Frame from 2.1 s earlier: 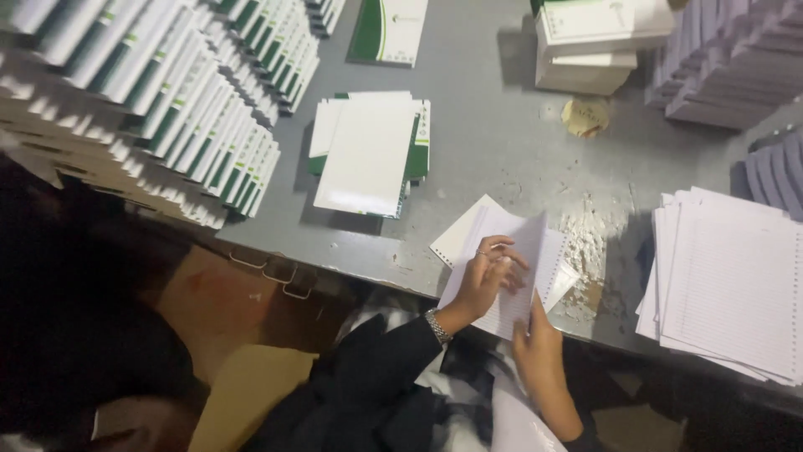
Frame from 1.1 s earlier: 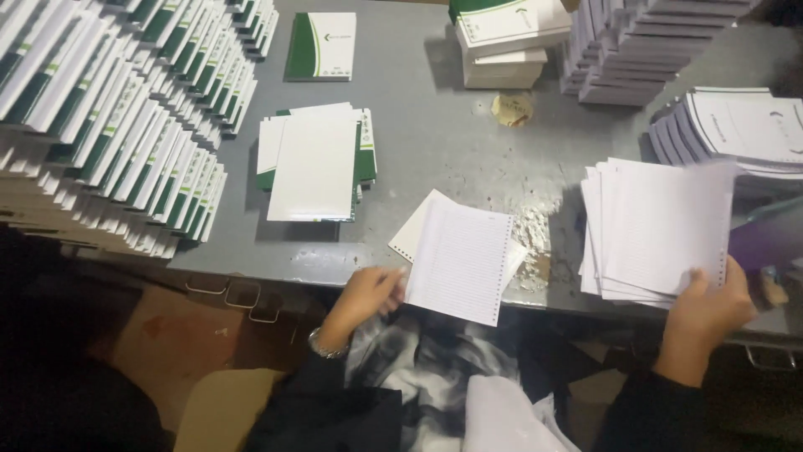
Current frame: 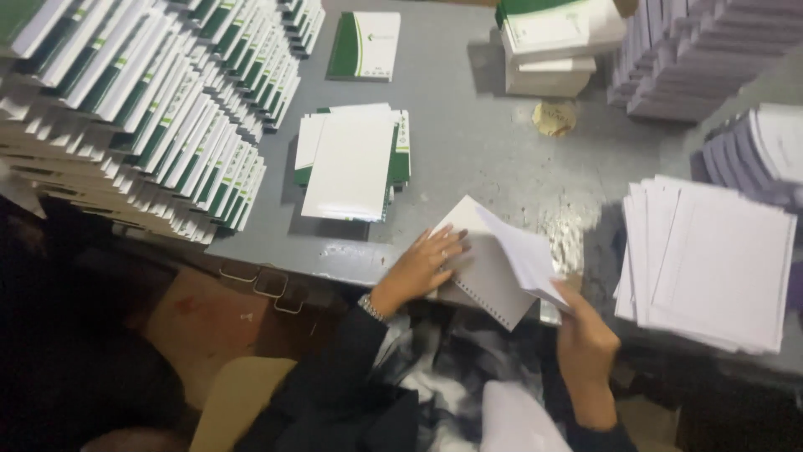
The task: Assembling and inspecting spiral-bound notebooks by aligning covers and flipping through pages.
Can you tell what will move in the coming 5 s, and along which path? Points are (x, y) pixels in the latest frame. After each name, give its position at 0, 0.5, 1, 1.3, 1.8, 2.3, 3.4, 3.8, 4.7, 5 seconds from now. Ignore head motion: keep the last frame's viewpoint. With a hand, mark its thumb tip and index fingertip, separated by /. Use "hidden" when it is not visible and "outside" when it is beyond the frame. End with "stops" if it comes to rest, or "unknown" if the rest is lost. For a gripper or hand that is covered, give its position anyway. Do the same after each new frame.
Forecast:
block of punched white notebook pages: (523, 257) (539, 263) (530, 267) (505, 251) (486, 252) (489, 256) (490, 247) (478, 248) (473, 258) (474, 257)
white punched back cover: (483, 264) (437, 232) (436, 230) (474, 284) (474, 284) (474, 284) (474, 284) hidden hidden hidden
left hand: (453, 274)/(473, 245) (443, 285)/(445, 249) (429, 256)/(441, 233) (447, 254)/(436, 256) (440, 255)/(432, 232) (434, 251)/(434, 240) (420, 254)/(421, 247) (422, 257)/(417, 243) (421, 265)/(415, 252) (424, 261)/(415, 253)
right hand: (566, 303)/(557, 286) (588, 290)/(595, 269) (577, 291)/(582, 275) (548, 272)/(552, 265) (531, 271)/(532, 257) (528, 274)/(535, 252) (537, 273)/(542, 263) (528, 281)/(542, 271) (524, 287)/(537, 276) (528, 278)/(537, 275)

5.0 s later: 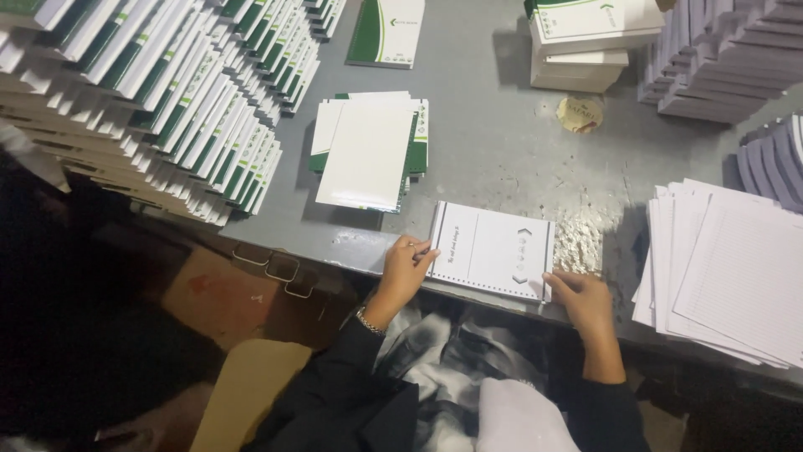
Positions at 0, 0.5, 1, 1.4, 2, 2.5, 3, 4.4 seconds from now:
green and white notebook front cover: (365, 153) (360, 153) (517, 250) (487, 278) (492, 249) (490, 248) (491, 250) (482, 288)
left hand: (439, 253)/(430, 243) (365, 204)/(356, 201) (476, 317)/(473, 311) (422, 267)/(407, 241) (449, 250)/(431, 223) (449, 249)/(432, 224) (441, 251)/(425, 232) (428, 291)/(432, 296)
right hand: (545, 276)/(555, 273) (553, 285)/(549, 273) (475, 306)/(473, 292) (547, 290)/(572, 275) (536, 261)/(563, 240) (533, 263)/(558, 238) (550, 268)/(581, 248) (540, 320)/(534, 319)

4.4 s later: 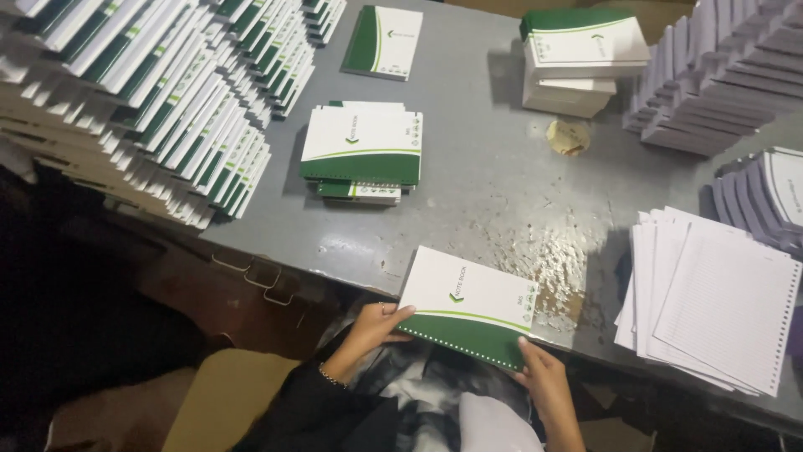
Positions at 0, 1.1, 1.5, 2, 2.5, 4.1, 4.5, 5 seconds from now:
green and white notebook front cover: (467, 308) (486, 281) (487, 282) (445, 307) (407, 310) outside outside outside
left hand: (413, 308)/(417, 313) (420, 274)/(423, 268) (417, 278)/(420, 271) (382, 310)/(385, 296) (345, 314)/(351, 303) (320, 250)/(328, 249) (324, 244)/(334, 245) (321, 242)/(331, 244)
right hand: (523, 342)/(516, 340) (531, 311)/(548, 297) (533, 310)/(537, 299) (509, 336)/(523, 300) (467, 322)/(464, 284) outside outside outside

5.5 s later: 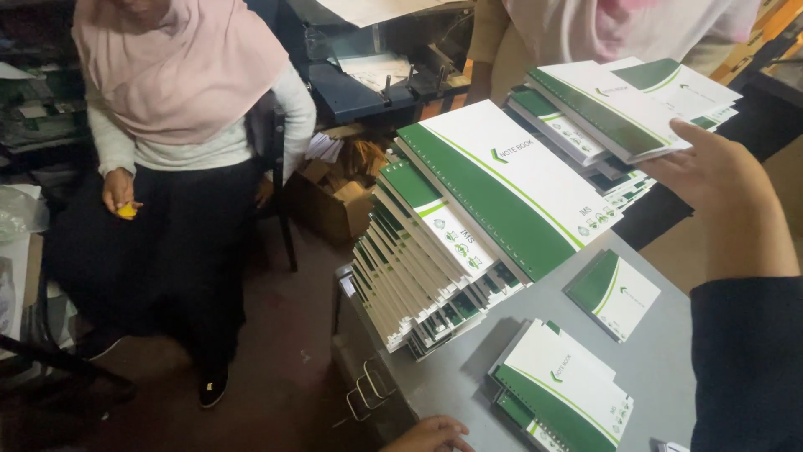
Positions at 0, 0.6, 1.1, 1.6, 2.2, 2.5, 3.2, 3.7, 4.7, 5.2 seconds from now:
left hand: (458, 427)/(464, 433) (459, 428)/(463, 432) (455, 427)/(458, 429) outside outside outside outside outside outside outside
right hand: (640, 166)/(675, 129) (719, 137)/(726, 146) outside outside outside outside outside outside outside outside

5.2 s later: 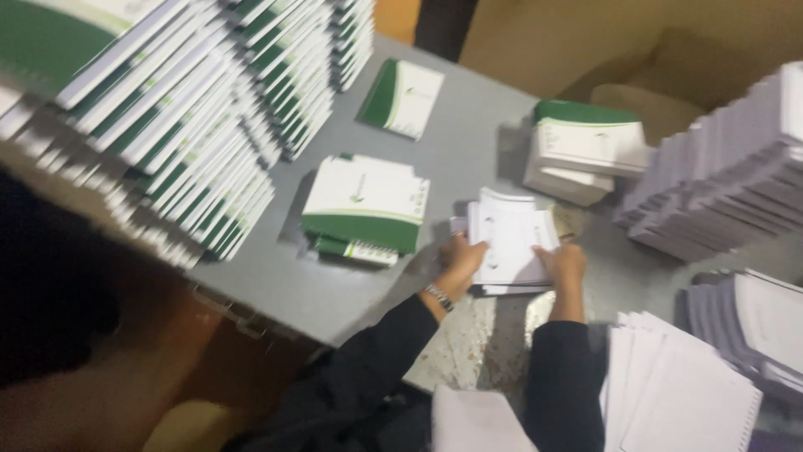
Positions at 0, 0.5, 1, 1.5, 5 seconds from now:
bundle of white printed page blocks: (513, 242) (500, 255) (475, 329) (449, 384) outside
left hand: (488, 245)/(470, 235) (476, 264)/(443, 248) (449, 345)/(426, 317) (401, 393)/(399, 387) outside
right hand: (538, 247)/(557, 253) (526, 257)/(547, 264) (504, 336)/(527, 345) (484, 391)/(516, 383) unknown

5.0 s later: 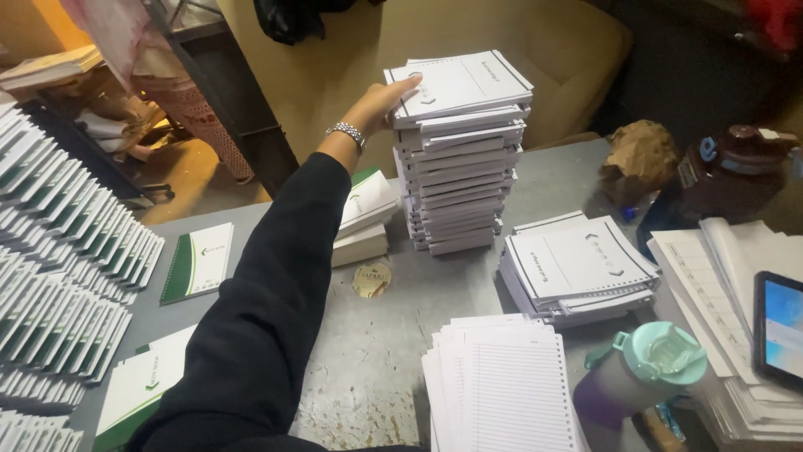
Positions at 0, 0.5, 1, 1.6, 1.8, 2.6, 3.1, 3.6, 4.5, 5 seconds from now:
bunch of green and white notebook covers: (144, 392) (144, 392) (144, 392) (144, 392) (158, 395) (135, 434) outside outside outside outside
left hand: (420, 78)/(412, 96) (339, 211)/(351, 211) outside outside outside outside outside outside/(301, 434) outside/(306, 433) outside/(316, 440)

